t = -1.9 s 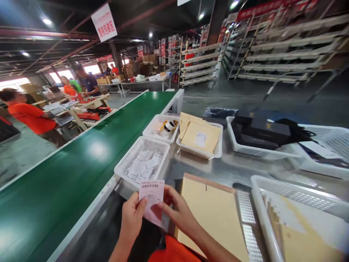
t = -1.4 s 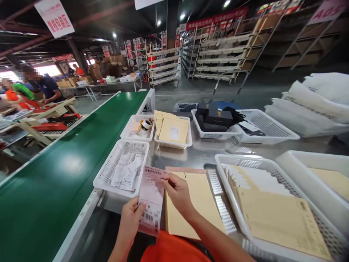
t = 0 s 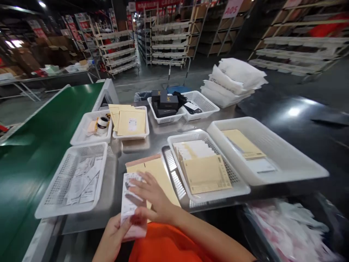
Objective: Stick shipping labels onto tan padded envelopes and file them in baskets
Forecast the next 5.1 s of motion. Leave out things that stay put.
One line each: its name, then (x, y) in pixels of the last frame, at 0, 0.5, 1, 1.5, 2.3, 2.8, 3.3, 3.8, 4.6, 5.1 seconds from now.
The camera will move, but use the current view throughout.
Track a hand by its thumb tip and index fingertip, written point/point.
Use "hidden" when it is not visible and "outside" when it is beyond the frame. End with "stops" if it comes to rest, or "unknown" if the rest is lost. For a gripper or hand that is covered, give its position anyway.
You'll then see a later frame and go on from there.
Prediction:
strip of shipping labels: (134, 206) (140, 236) (119, 220) (141, 203) (119, 200) (156, 204) (159, 202) hidden hidden hidden
tan padded envelope: (153, 186) (153, 186) (153, 186) (153, 186) (194, 160) (202, 156) stops
torn piece of label paper: hidden hidden hidden hidden hidden hidden hidden (226, 193) (307, 222) hidden
left hand: (133, 217)/(139, 215) (140, 231)/(143, 236) (118, 210)/(121, 211) (141, 185)/(142, 186) (113, 191)/(114, 190) (157, 186)/(159, 194) (147, 199)/(142, 213) unknown
right hand: (132, 212)/(128, 191) (144, 208)/(145, 221) (154, 203)/(150, 198) (147, 198)/(147, 182) (222, 173)/(212, 164) (167, 179)/(162, 173) (168, 168)/(170, 175) (249, 181)/(245, 190) (327, 219)/(310, 218) unknown

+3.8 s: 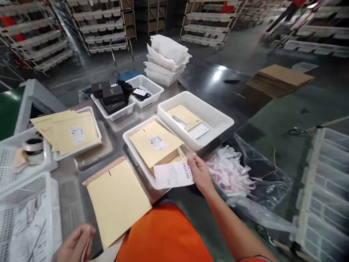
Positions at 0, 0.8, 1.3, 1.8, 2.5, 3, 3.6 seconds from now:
strip of shipping labels: hidden hidden hidden (51, 257) (93, 239) outside (101, 252)
torn piece of label paper: (173, 175) (227, 165) hidden hidden hidden hidden hidden
right hand: (186, 157)/(186, 165) (236, 157)/(228, 161) unknown

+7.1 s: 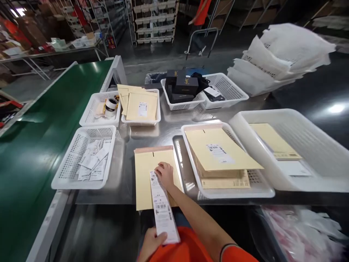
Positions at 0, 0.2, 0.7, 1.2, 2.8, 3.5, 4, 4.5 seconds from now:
strip of shipping labels: (163, 211) (170, 224) (149, 191) (133, 194) (162, 209) (147, 186) (149, 198) (168, 196)
tan padded envelope: (156, 178) (156, 178) (156, 178) (162, 174) (222, 148) (222, 148) (222, 148) hidden
tan padded envelope: hidden hidden hidden hidden (159, 173) (159, 173) (177, 144) (229, 148)
left hand: (169, 234)/(169, 235) (173, 247)/(178, 249) (150, 203)/(151, 200) (134, 208)/(135, 204) (163, 222)/(163, 223) (148, 193)/(149, 194) (145, 208)/(147, 203) (166, 206)/(169, 205)
right hand: (157, 170)/(155, 169) (157, 168)/(156, 166) (154, 185)/(151, 172) (162, 197)/(157, 185) (159, 167)/(158, 168) (154, 192)/(154, 174) (211, 168)/(199, 156) (208, 174)/(205, 161)

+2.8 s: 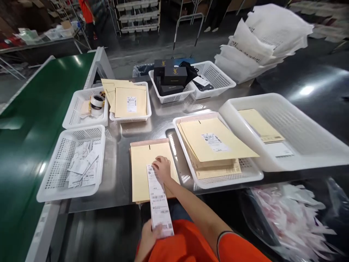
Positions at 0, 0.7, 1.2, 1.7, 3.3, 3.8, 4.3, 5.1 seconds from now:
strip of shipping labels: (160, 206) (143, 185) (145, 198) (164, 193) (146, 187) (148, 188) (150, 190) (157, 195)
tan padded envelope: (153, 170) (153, 170) (169, 140) (221, 138) (219, 138) (219, 138) hidden hidden
tan padded envelope: hidden hidden (157, 170) (157, 170) (157, 170) (157, 170) (221, 128) (221, 137)
left hand: (162, 220)/(162, 219) (144, 193)/(145, 192) (142, 209)/(143, 203) (163, 204)/(166, 202) (145, 192)/(148, 191) unknown
right hand: (154, 164)/(153, 164) (151, 190)/(149, 171) (206, 162)/(193, 150) (202, 167)/(199, 154) (152, 180)/(148, 168) (157, 198)/(148, 185) (238, 151)/(222, 146) (158, 193)/(157, 192)

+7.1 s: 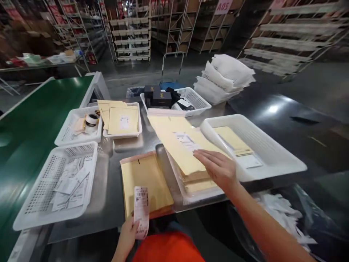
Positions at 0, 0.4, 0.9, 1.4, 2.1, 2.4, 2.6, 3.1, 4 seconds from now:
strip of shipping labels: (141, 212) (146, 206) (145, 210) (149, 217) (132, 206) (130, 203) (121, 215) (136, 209) (147, 212)
tan padded envelope: (183, 142) (195, 154) (194, 155) (194, 155) (194, 155) (194, 155) (194, 155) hidden hidden
tan padded envelope: (146, 184) (146, 184) (146, 184) (146, 184) (146, 184) (146, 184) (148, 182) (199, 148) (185, 159)
left hand: (138, 219)/(140, 216) (145, 216)/(148, 214) unknown
right hand: (202, 161)/(193, 155) (190, 172)/(187, 164) (148, 205)/(146, 208) (142, 176)/(142, 178) (141, 188)/(138, 175) (144, 208)/(133, 199) (149, 195)/(139, 196) (209, 164)/(200, 162) (147, 203)/(144, 203)

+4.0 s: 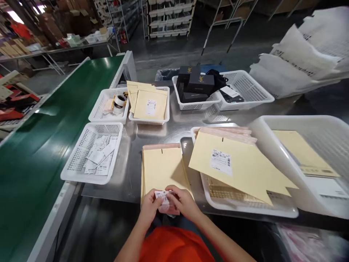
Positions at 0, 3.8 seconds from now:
strip of shipping labels: (166, 202) (129, 223)
left hand: (163, 197)/(162, 194) (87, 214)/(91, 202)
right hand: (167, 194)/(164, 193) (148, 227)/(144, 224)

